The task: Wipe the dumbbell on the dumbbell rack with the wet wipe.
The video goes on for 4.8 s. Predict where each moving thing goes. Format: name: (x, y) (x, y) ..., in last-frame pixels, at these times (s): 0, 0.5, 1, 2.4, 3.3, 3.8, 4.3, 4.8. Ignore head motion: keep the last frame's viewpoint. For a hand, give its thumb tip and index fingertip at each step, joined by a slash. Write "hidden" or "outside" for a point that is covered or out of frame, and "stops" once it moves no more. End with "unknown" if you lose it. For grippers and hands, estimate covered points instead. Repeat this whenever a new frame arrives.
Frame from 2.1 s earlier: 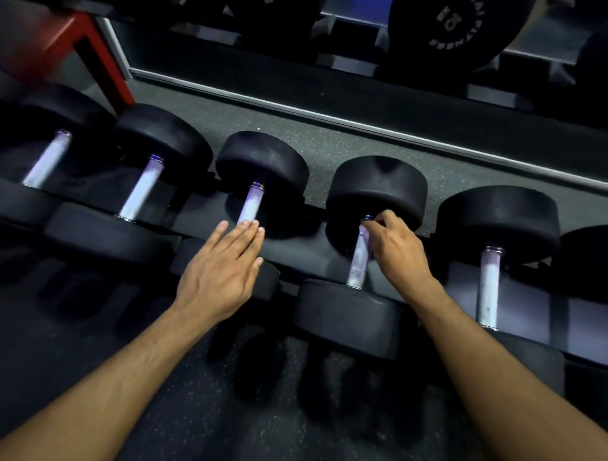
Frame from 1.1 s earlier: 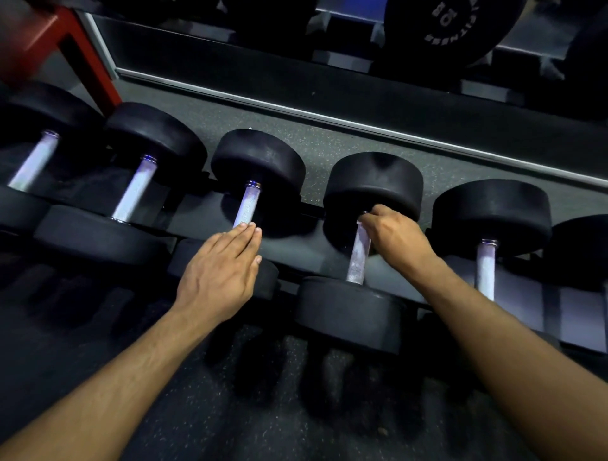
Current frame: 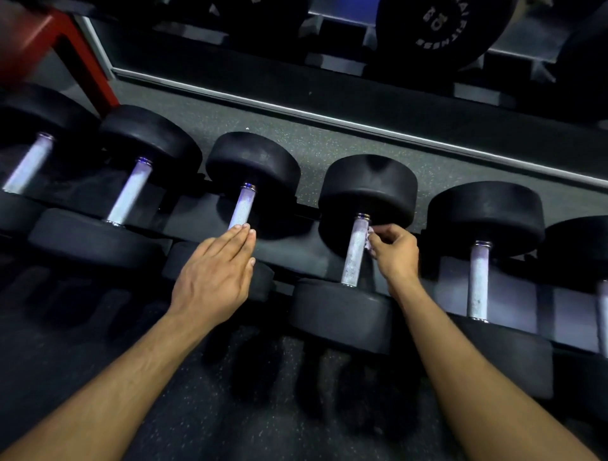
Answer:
small white wet wipe: (370, 238) (363, 275) (365, 263) hidden (366, 242) (358, 274) (358, 271) (422, 281)
left hand: (246, 256)/(244, 230) (247, 255)/(246, 230) (248, 255)/(246, 230) (248, 254)/(246, 229) (249, 254)/(244, 230) (248, 253)/(245, 230) (251, 255)/(238, 231) (243, 276)/(239, 244)
right hand: (365, 233)/(366, 235) (362, 271)/(365, 266) (364, 261)/(365, 255) (348, 232)/(348, 233) (364, 238)/(355, 230) (357, 268)/(341, 264) (355, 263)/(342, 261) (432, 273)/(414, 268)

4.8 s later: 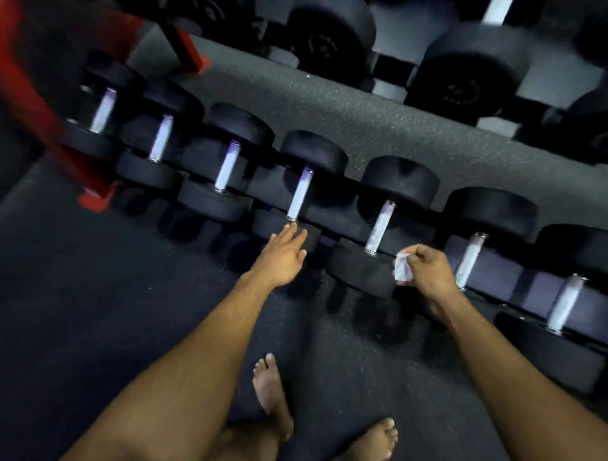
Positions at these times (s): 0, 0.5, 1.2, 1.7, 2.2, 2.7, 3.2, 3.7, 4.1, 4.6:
small white wet wipe: (403, 267) outside hidden hidden outside outside (45, 91) (220, 197) (265, 197) (291, 191)
left hand: (303, 249)/(301, 226) outside/(178, 382) unknown
right hand: (411, 263)/(399, 260) outside unknown

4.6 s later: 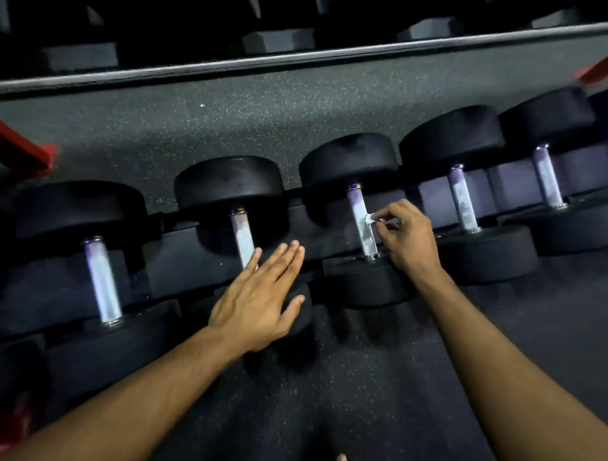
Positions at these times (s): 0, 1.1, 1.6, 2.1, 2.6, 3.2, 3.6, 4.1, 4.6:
small white wet wipe: (371, 221) (357, 221) (357, 233) (350, 196) (368, 208) (377, 239) (362, 198) (366, 209) hidden
left hand: (299, 296)/(297, 248) (284, 333)/(301, 304) stops
right hand: (378, 225)/(375, 223) (355, 225)/(355, 221) (362, 245)/(355, 244) (356, 214)/(354, 214) (365, 214)/(365, 210) (383, 243)/(375, 243) (363, 197)/(361, 196) (370, 213)/(369, 215) (361, 234)/(363, 239)

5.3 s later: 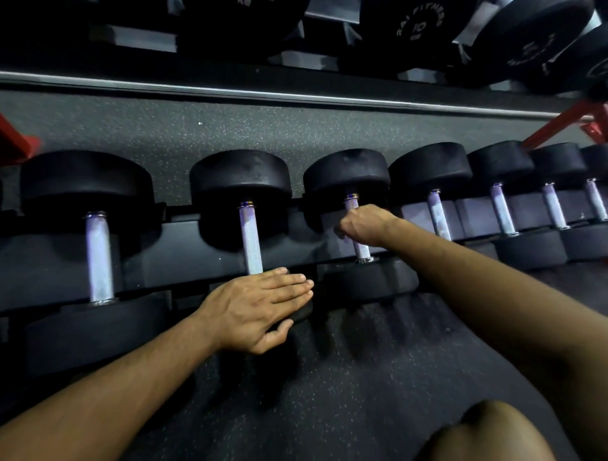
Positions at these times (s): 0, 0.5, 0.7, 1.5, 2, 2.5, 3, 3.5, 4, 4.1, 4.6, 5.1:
small white wet wipe: hidden (373, 209) (359, 216) (363, 226) (366, 233) (303, 227) (234, 220) (245, 260) (240, 221) (241, 219) (246, 267) (256, 222)
left hand: (290, 318)/(308, 289) (290, 317)/(307, 289) (289, 317)/(307, 289) (289, 316)/(307, 288) (281, 305)/(297, 278) (141, 301)/(137, 269) (124, 298)/(123, 266) (121, 299)/(122, 268) (122, 301)/(125, 271) (120, 300)/(124, 271) (124, 309)/(143, 287) (134, 332)/(152, 313)
right hand: (352, 232)/(349, 236) (369, 215)/(373, 212) (358, 212)/(350, 207) (361, 208)/(351, 209) (369, 230)/(371, 232) (255, 234)/(248, 225) (245, 226)/(240, 221) (251, 267)/(243, 261) (242, 229)/(241, 223) (240, 223)/(243, 216) (248, 270)/(246, 268) (257, 221)/(249, 222)

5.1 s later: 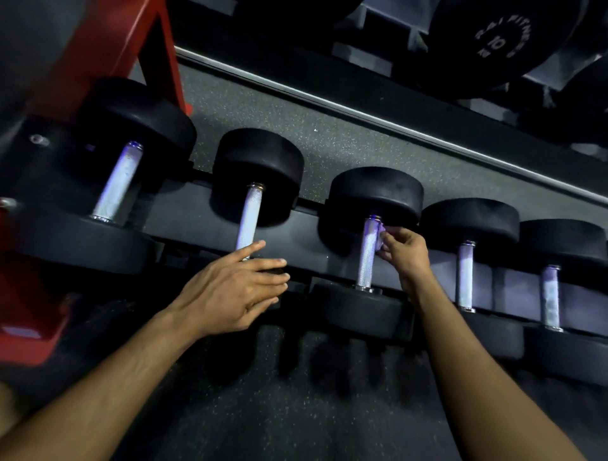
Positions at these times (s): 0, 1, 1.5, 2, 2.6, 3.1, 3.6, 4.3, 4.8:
small white wet wipe: (381, 238) (373, 266) (355, 230) (368, 236) (384, 242) hidden hidden (428, 265) hidden
left hand: (276, 296)/(286, 285) (276, 296)/(283, 286) (277, 296)/(283, 286) (277, 295)/(284, 285) (279, 291)/(285, 284) (278, 289)/(286, 282) (280, 289)/(286, 281) (295, 280)/(304, 246) unknown
right hand: (381, 237)/(375, 236) (372, 266)/(379, 266) (363, 235)/(364, 238) (356, 268)/(363, 271) (393, 242)/(380, 238) (375, 249)/(355, 255) (373, 241)/(360, 241) (438, 267)/(429, 279) unknown

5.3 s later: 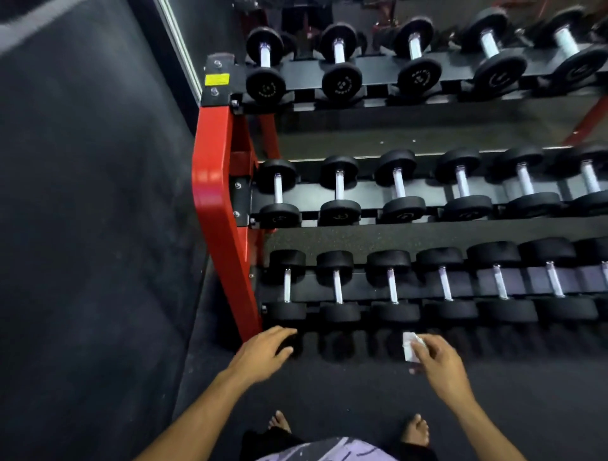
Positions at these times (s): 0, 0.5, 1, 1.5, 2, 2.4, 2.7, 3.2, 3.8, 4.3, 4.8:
small white wet wipe: (412, 346) (377, 361) (343, 346) (296, 299) (325, 287) (323, 279) (326, 284) (339, 286) (341, 294) (339, 283) (336, 273)
left hand: (287, 345)/(292, 325) (265, 335)/(276, 309) (267, 272)/(290, 256) (305, 224)/(329, 218) (341, 211)/(355, 209) (342, 209)/(357, 208) (340, 210)/(356, 209) (337, 215)/(357, 212) stops
right hand: (409, 342)/(404, 345) (377, 359)/(380, 359) (341, 343)/(342, 342) (297, 301)/(295, 300) (325, 288)/(326, 287) (320, 280)/(322, 280) (324, 285)/(327, 285) (337, 288)/(339, 285) (322, 287)/(336, 289) (318, 285)/(338, 282) (317, 276)/(336, 275)

